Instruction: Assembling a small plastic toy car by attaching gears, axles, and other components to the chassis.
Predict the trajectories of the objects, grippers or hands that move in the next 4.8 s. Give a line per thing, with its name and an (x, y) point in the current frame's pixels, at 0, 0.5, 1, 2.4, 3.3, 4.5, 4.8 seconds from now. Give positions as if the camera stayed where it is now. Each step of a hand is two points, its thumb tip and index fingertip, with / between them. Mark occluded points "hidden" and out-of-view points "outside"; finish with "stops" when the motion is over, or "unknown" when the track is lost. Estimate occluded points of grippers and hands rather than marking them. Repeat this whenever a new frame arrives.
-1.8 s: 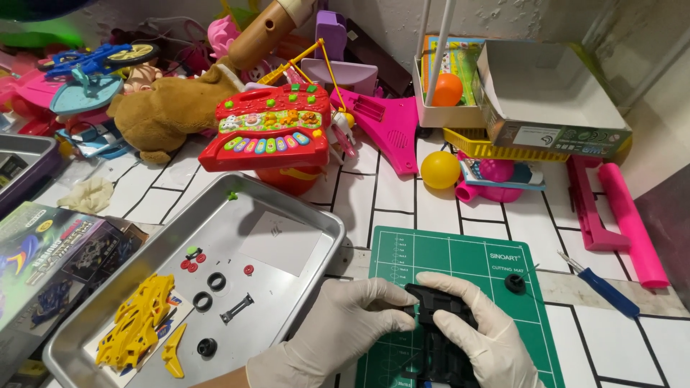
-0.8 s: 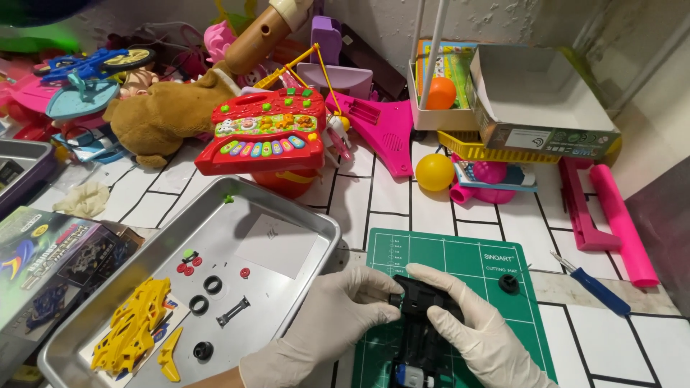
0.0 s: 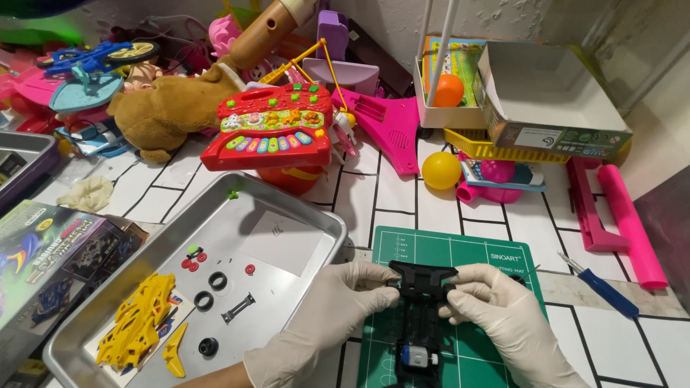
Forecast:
left hand: (396, 294)/(398, 285) (395, 294)/(395, 291) (396, 302)/(395, 292) (392, 290)/(395, 289) (392, 289)/(394, 288) (398, 316)/(394, 293) (397, 316)/(393, 292)
right hand: (450, 293)/(449, 280) (446, 300)/(444, 292) (445, 303)/(444, 295) (444, 306)/(447, 287) (445, 310)/(448, 289) (440, 315)/(444, 294) (439, 320)/(443, 298)

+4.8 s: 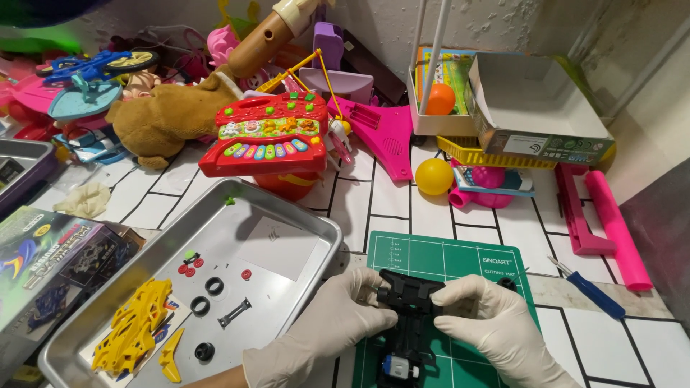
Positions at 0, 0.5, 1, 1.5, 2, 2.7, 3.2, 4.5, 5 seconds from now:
black toy car chassis: (406, 329) (418, 330) (430, 330) (441, 327) (448, 328) (453, 335) (453, 335) (448, 344) (448, 342)
black rubber tire ring: (215, 286) (215, 286) (215, 286) (215, 286) (219, 279) (226, 270) (413, 298) (418, 312) (421, 306)
left hand: (393, 319)/(390, 296) (406, 318)/(403, 293) (409, 343)/(403, 314) (412, 337)/(413, 322) (291, 298)/(302, 306) (229, 286)/(231, 263) (414, 310)/(416, 292) (415, 326)/(414, 303) (415, 319)/(426, 294)
right hand: (435, 323)/(439, 301) (443, 303)/(446, 247) (442, 298)/(443, 257) (440, 301)/(440, 266) (436, 305)/(440, 260) (429, 306)/(437, 264) (431, 305)/(440, 267) (427, 317)/(437, 277) (429, 314)/(437, 273)

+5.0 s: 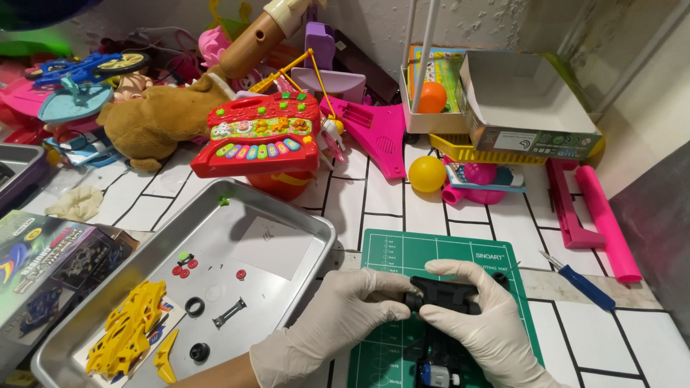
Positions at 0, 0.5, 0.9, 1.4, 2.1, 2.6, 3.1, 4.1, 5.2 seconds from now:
left hand: (408, 314)/(418, 290) (412, 323)/(413, 292) (415, 324)/(419, 294) (411, 322)/(416, 292) (414, 324)/(413, 293) (412, 321)/(413, 292) (406, 314)/(412, 287) (407, 324)/(404, 297) (407, 322)/(404, 299)

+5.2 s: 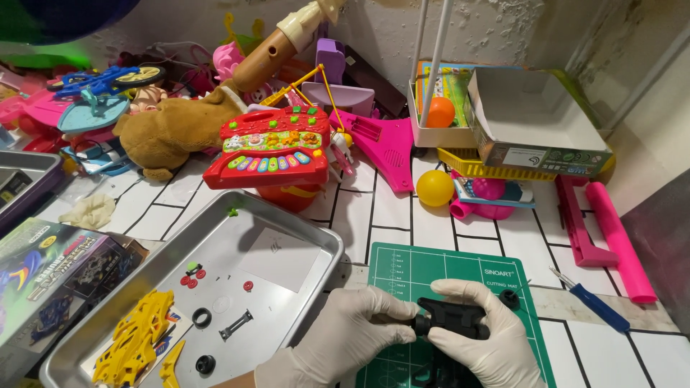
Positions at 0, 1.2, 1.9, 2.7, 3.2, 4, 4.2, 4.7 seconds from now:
black toy car chassis: (450, 354) (448, 355) (449, 356) (450, 356) (449, 363) (420, 341) (416, 339) (414, 338)
left hand: (414, 339)/(412, 315) (417, 342)/(415, 319) (419, 343)/(414, 321) (419, 346)/(416, 319) (420, 347)/(420, 328) (401, 314)/(391, 280) (396, 311)/(398, 280) (398, 312)/(402, 303)
right hand: (430, 332)/(437, 288) (429, 333)/(436, 291) (429, 333)/(434, 292) (431, 335)/(444, 270) (429, 340)/(446, 267) (440, 315)/(452, 257) (441, 313)/(452, 258) (438, 317)/(443, 270)

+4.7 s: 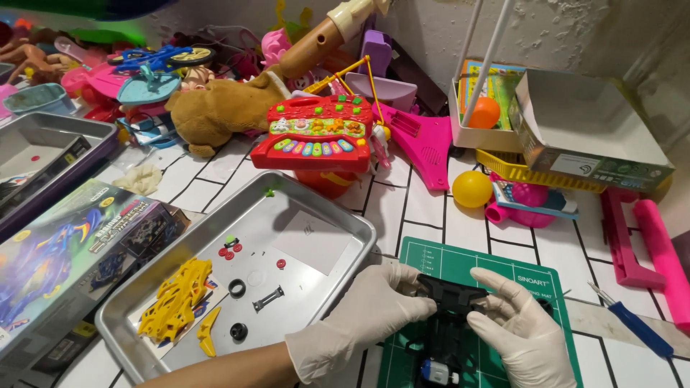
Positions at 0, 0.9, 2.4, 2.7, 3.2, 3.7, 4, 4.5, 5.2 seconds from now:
black toy car chassis: (444, 334) (454, 311) (451, 324) stops
left hand: (433, 306)/(437, 298) (435, 293)/(429, 270) (426, 284)/(435, 278) (429, 289)/(436, 282) (428, 282)/(431, 284) (424, 287)/(434, 280) (425, 290)/(433, 267) (422, 293)/(434, 261) (421, 293)/(436, 259)
right hand: (469, 317)/(478, 271) (486, 299)/(482, 265) (485, 306)/(487, 284) (485, 305)/(486, 282) (484, 305)/(488, 292) stops

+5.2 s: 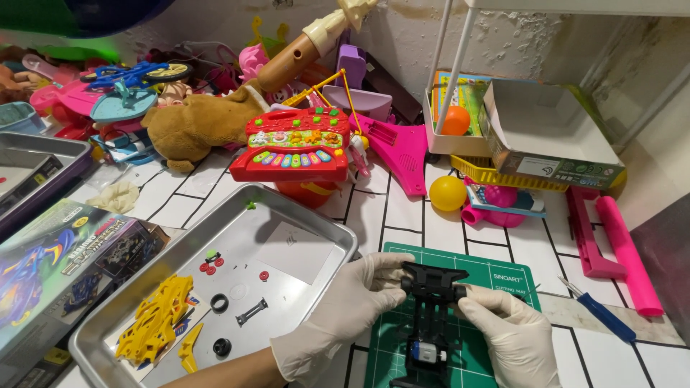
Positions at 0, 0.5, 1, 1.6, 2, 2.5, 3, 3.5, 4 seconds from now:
black plastic wheel hub: (222, 347) (222, 347) (222, 347) (222, 347) (222, 347) (222, 347) (222, 347) (220, 328) (372, 289)
left hand: (401, 296)/(413, 262) (404, 296)/(411, 261) (403, 288)/(404, 256) (401, 296)/(407, 264) (398, 280)/(404, 258) (359, 239)/(365, 250) (209, 373)/(219, 329) (219, 344)/(236, 332) (359, 298)/(378, 294)
right hand: (463, 303)/(463, 294) (468, 300)/(466, 294) (463, 298)/(464, 277) (419, 348)/(418, 339) (420, 347)/(419, 336) (427, 340)/(424, 329) (430, 338)/(423, 328) (439, 331)/(434, 325) (563, 304)/(545, 251)

